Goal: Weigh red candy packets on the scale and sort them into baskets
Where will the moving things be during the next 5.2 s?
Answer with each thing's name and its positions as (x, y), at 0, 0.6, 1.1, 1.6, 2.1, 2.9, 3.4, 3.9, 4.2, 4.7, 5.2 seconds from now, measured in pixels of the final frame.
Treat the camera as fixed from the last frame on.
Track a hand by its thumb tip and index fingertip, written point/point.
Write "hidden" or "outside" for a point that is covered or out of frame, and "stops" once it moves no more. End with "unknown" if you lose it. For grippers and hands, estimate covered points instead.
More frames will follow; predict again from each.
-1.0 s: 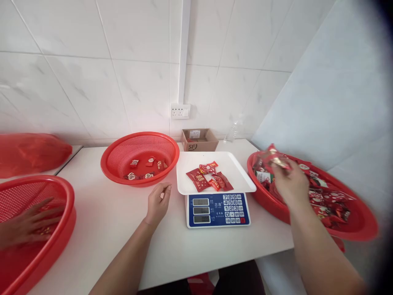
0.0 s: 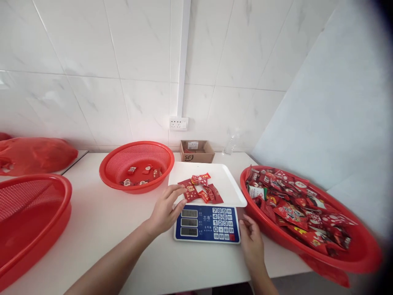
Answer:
red plastic colander basket: (137, 166) (137, 166) (137, 166) (130, 178) hidden hidden (119, 199) (87, 225) (39, 264) (15, 258) (15, 258)
red plastic colander basket: (29, 223) (29, 223) (29, 223) (29, 223) (29, 223) (29, 223) outside (77, 163) (77, 163) (133, 166) (138, 168)
left hand: (183, 199)/(187, 190) (219, 196)/(213, 179) (195, 181)/(194, 168) (112, 189)/(106, 172) unknown

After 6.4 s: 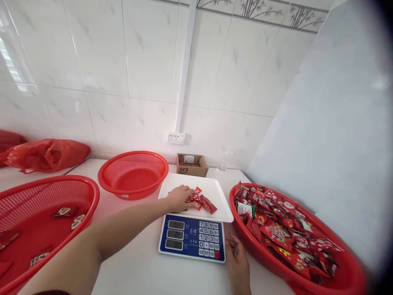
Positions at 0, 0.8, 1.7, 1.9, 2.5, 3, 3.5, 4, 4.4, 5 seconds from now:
bunch of red candy packets: (191, 197) (146, 171) (128, 180) stops
bunch of small red candy packets: (206, 204) (206, 204) (182, 178) (158, 169) hidden hidden hidden hidden hidden hidden
large red printed snack packet: (277, 234) (277, 234) (277, 234) (277, 234) (277, 234) (277, 234) (275, 233) (265, 198) (180, 199) (180, 199)
left hand: (198, 207)/(196, 195) (155, 168)/(153, 173) (189, 181)/(186, 180) (167, 169)/(165, 167) (125, 190)/(126, 183) unknown
right hand: (228, 240)/(228, 235) (227, 241)/(229, 235) (227, 240)/(229, 235) (227, 241)/(229, 236) (228, 241)/(228, 235) (230, 244)/(227, 236) (274, 235)/(271, 219) (272, 205)/(269, 192) (206, 195)/(207, 181) (267, 230)/(269, 222)

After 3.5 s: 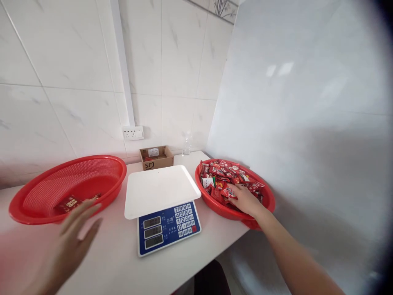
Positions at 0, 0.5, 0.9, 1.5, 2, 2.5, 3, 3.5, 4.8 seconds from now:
large red printed snack packet: (230, 193) (219, 170) (150, 198) stops
small orange-red candy packet: hidden hidden hidden hidden hidden hidden (228, 188) (166, 190) (164, 195)
left hand: (104, 222)/(104, 202) (132, 223)/(132, 211) (127, 221)/(125, 207) (125, 221)/(124, 208) (124, 221)/(124, 207) stops
right hand: (229, 195)/(226, 184) (224, 173)/(221, 164) (174, 184)/(173, 171) (225, 193)/(226, 186) (218, 186)/(218, 174) (232, 188)/(226, 184) (226, 186)/(226, 187) (168, 187)/(169, 186) (238, 194)/(238, 188)

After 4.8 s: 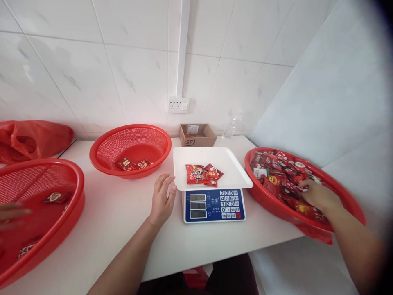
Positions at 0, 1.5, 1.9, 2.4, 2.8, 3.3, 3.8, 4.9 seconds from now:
red plastic colander basket: (36, 217) (36, 217) (36, 217) (36, 217) (36, 217) (36, 217) (36, 217) (92, 161)
red plastic colander basket: (131, 151) (131, 151) (131, 151) (131, 151) (131, 151) (131, 151) (131, 151) (45, 278)
small red and white candy packet: (303, 188) (208, 164) stops
left hand: (174, 187)/(175, 178) (175, 187)/(176, 179) (174, 187)/(175, 178) (175, 187)/(176, 178) (175, 187)/(176, 178) (171, 184)/(170, 175) (128, 176)/(127, 172) (65, 179)/(79, 175)
right hand: (299, 193)/(299, 186) (254, 200)/(251, 202) (249, 204)/(245, 205) (248, 203)/(244, 204) (247, 203)/(243, 204) (248, 205)/(243, 205) stops

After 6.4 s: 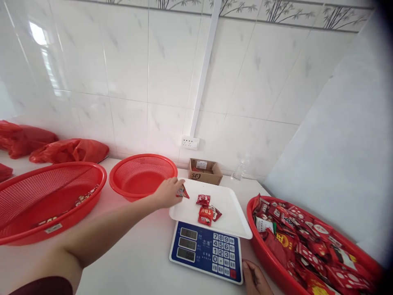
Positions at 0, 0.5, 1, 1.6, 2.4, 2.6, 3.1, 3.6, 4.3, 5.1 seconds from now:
large red printed snack packet: (182, 191) (151, 186) stops
small orange-red candy packet: (206, 212) (206, 212) (206, 201) (163, 167) hidden hidden hidden hidden hidden hidden
small dark red candy packet: (216, 213) (216, 213) (216, 213) (216, 213) (215, 212) (205, 207) (168, 181) hidden hidden hidden
small red and white candy packet: (203, 200) (203, 200) (205, 196) (163, 166) hidden hidden hidden hidden hidden hidden
left hand: (181, 197)/(184, 182) (207, 217)/(210, 197) (214, 207)/(212, 203) (166, 173)/(174, 169) (217, 218)/(218, 213) (207, 213)/(208, 208) (170, 181)/(172, 181) (151, 189)/(150, 184) (161, 208)/(165, 206) (161, 207)/(165, 205)

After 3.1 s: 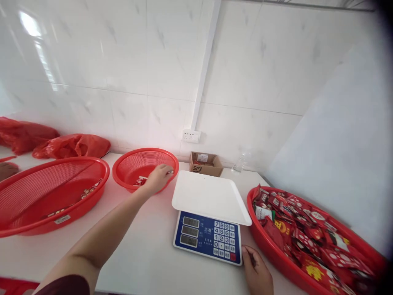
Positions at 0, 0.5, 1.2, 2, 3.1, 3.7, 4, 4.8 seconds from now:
small red candy packet: hidden hidden hidden (205, 202) (193, 197) stops
red candy packet with white pattern: hidden hidden hidden hidden hidden hidden (294, 210) (227, 193)
left hand: (171, 173)/(173, 173) (153, 181)/(152, 176) (164, 199)/(167, 197) stops
right hand: (242, 248)/(239, 247) (270, 246)/(266, 238) (319, 243)/(317, 230) (210, 194)/(209, 190) (222, 192)/(221, 181) unknown

